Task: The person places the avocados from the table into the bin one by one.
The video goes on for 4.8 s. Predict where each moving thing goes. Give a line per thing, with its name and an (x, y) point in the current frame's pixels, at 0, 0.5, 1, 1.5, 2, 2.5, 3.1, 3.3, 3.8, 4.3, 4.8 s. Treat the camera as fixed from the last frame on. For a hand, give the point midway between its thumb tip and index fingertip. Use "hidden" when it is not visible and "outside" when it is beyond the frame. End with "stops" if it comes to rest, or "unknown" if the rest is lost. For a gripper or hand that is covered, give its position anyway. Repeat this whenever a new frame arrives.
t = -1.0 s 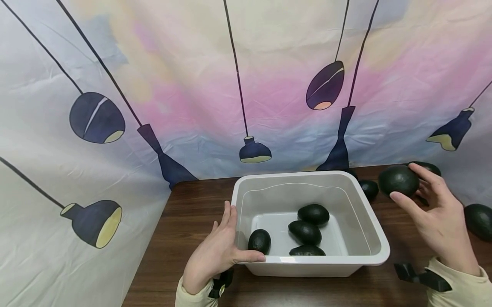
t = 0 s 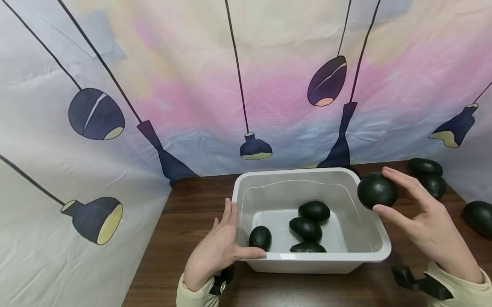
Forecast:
dark green avocado: (377, 191) (355, 206) (346, 204) (346, 210) (334, 248) stops
right hand: (375, 191) (350, 206) (340, 208) (337, 205) (351, 194) (382, 180) (374, 184) (372, 185) (363, 184) (364, 187) (368, 191)

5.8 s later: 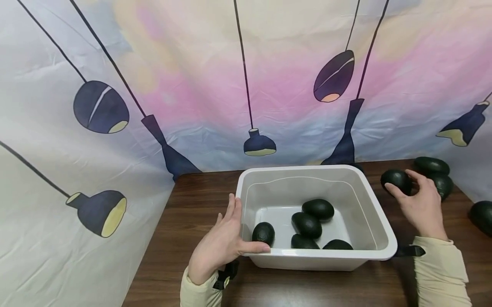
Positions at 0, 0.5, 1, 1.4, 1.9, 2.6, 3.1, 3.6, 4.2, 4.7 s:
dark green avocado: (397, 182) (408, 170) (407, 166) (402, 166) (395, 168) (363, 190) (351, 208) (336, 218) (318, 237) (335, 223)
right hand: (394, 178) (408, 167) (408, 164) (402, 166) (395, 169) (360, 190) (341, 204) (323, 214) (311, 220) (316, 215)

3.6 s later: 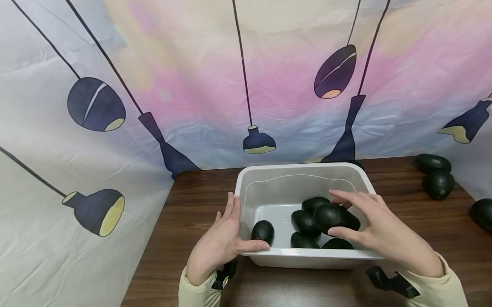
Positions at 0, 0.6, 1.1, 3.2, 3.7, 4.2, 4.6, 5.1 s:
dark green avocado: (336, 219) (317, 238) (332, 227) stops
dark green avocado: (482, 215) (482, 215) (482, 215) hidden hidden (472, 205) (466, 186) (427, 174)
right hand: (323, 214) (311, 220) (316, 215) unknown

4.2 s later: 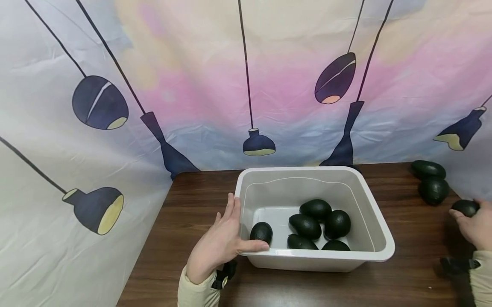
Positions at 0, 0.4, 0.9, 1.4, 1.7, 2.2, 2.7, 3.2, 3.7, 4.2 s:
dark green avocado: (466, 210) (461, 191) (424, 178) (401, 178) (393, 179) (365, 190) (352, 191) (343, 201) (336, 214) (318, 234)
right hand: (467, 201) (461, 181) (420, 169) (391, 173) (384, 176) (355, 186) (342, 190) (331, 201) (322, 212) (340, 202)

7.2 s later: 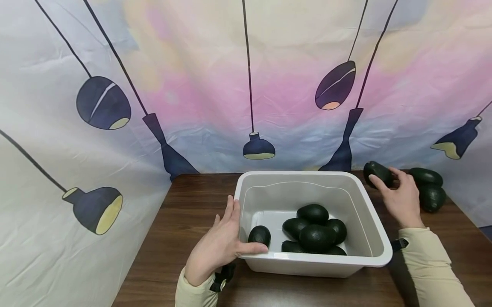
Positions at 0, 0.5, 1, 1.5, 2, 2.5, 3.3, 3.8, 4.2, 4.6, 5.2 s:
dark green avocado: (379, 175) (391, 159) (394, 159) (379, 168) (368, 174) (357, 181) (333, 210) stops
right hand: (377, 173) (394, 158) (398, 157) (377, 167) (366, 174) (353, 182) (367, 177) (431, 168) (438, 188) (431, 191) (427, 192)

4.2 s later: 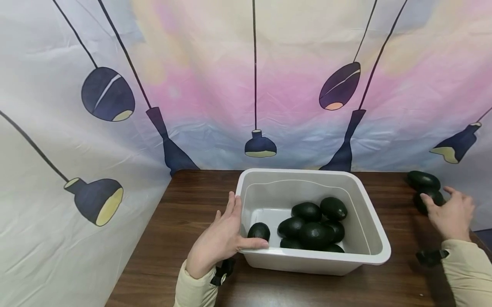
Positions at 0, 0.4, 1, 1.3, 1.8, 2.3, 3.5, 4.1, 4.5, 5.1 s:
dark green avocado: (428, 201) (429, 199) (424, 198) (421, 201) (421, 203) (424, 206) (432, 168) (428, 162) (416, 162) (379, 176)
right hand: (436, 191) (429, 194) (425, 195) (424, 196) (428, 200) (424, 204) (437, 165) (432, 160) (419, 159) (389, 172)

